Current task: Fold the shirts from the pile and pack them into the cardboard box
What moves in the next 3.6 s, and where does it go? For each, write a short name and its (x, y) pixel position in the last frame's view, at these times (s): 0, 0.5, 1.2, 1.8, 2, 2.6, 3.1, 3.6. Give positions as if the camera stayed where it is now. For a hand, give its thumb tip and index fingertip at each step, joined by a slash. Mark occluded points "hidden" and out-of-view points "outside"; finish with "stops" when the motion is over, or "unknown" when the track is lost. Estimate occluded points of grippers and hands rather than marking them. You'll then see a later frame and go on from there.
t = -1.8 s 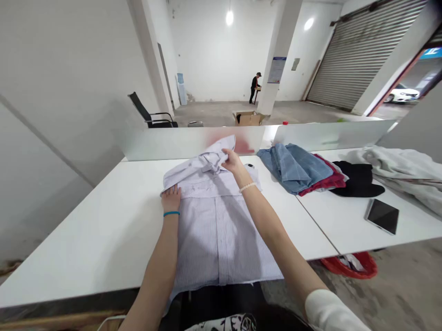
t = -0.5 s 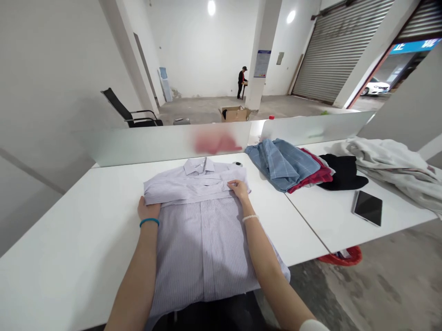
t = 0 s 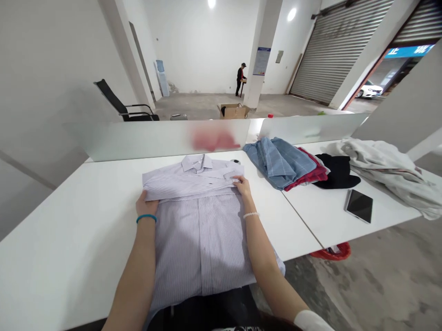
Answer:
lavender striped shirt: (202, 221) (201, 220) (200, 221) (206, 211) (204, 210) (204, 212) (199, 218) (199, 216)
right hand: (235, 182)/(232, 177) (234, 179)/(232, 173) (227, 180)/(230, 174) (140, 176)/(149, 176) (144, 178)/(147, 178) (138, 186)/(139, 179) (214, 189)/(212, 181) (284, 263)/(281, 275)

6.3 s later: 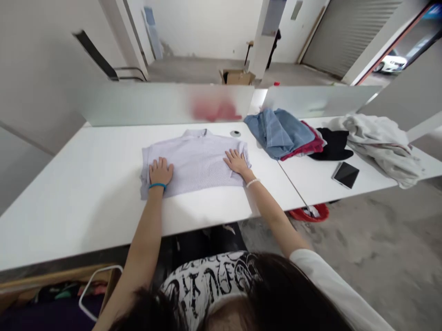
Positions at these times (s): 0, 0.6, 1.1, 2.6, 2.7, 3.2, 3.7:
lavender striped shirt: (198, 165) (199, 177) (198, 180) (208, 193) (207, 191) (203, 190) (200, 189)
left hand: (171, 166)/(164, 159) (170, 195)/(164, 184) (143, 206)/(127, 201) (151, 167)/(152, 169) (151, 163)/(154, 163) (203, 202)/(203, 189) (207, 202)/(206, 191)
right hand: (224, 159)/(226, 152) (231, 179)/(232, 169) (256, 185)/(262, 178) (254, 160)/(253, 159) (254, 156)/(253, 155) (276, 200)/(272, 209) (256, 201)/(256, 208)

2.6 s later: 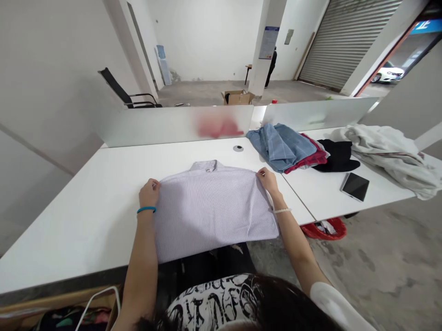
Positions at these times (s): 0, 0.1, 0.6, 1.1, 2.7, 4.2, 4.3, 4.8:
lavender striped shirt: (213, 208) (212, 206) (208, 205) (206, 204) (176, 207) (180, 208) (181, 207) (183, 210)
left hand: (159, 184)/(160, 185) (159, 179)/(162, 180) (208, 218)/(208, 204) (212, 218)/(211, 206) (142, 227)/(151, 220) (164, 203)/(152, 198) (162, 199)/(148, 197) (163, 185)/(149, 185)
right hand: (258, 174)/(257, 173) (257, 170)/(256, 169) (282, 215)/(279, 225) (261, 217)/(262, 224) (150, 264)/(146, 241) (194, 266)/(185, 247) (197, 270)/(187, 252) (215, 247)/(212, 228)

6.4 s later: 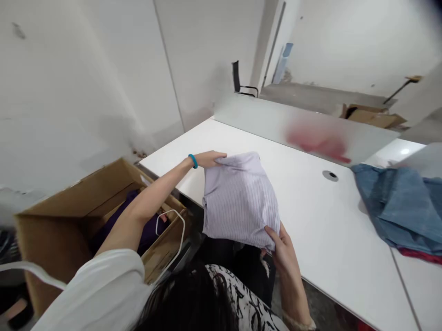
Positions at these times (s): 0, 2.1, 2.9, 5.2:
blue checked shirt: (404, 208) (404, 208) (416, 198) hidden
left hand: (221, 164)/(223, 164) (242, 157)/(239, 164) (278, 189)/(278, 193) unknown
right hand: (264, 225)/(264, 213) (325, 252)/(320, 254) (403, 235)/(400, 234) (359, 204)/(350, 208)

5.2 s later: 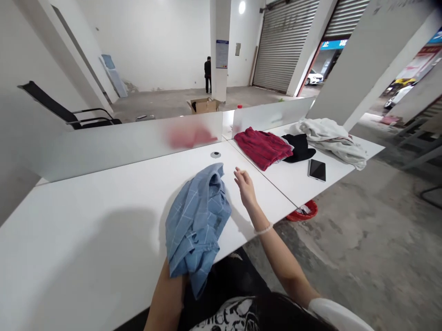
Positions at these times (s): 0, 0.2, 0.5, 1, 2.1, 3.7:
blue checked shirt: hidden (197, 217) (198, 212) (218, 214) (218, 214) (182, 230)
right hand: (237, 172)/(237, 177) (234, 200)/(232, 205) (216, 231)/(215, 222) (244, 203)/(240, 201) (280, 237)/(276, 239) unknown

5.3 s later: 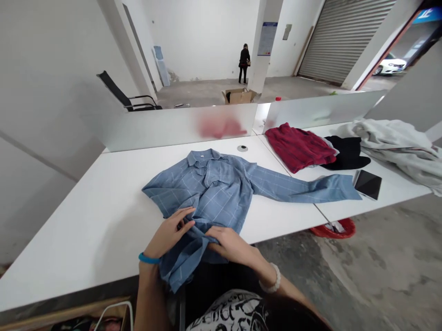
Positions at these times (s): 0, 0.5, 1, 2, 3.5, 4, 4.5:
blue checked shirt: (209, 202) (208, 204) (205, 202) (208, 204) (210, 211) (211, 224) (210, 212)
left hand: (193, 223)/(197, 210) (187, 226)/(182, 219) (114, 223)/(77, 226) (184, 209)/(183, 202) (185, 258)/(188, 258) (159, 272)/(147, 272) (186, 207)/(179, 195)
right hand: (206, 245)/(203, 243) (199, 290)/(189, 286) (196, 245)/(188, 225) (224, 211)/(218, 208) (266, 250)/(258, 248) (293, 239)/(292, 239) (222, 239)/(218, 227)

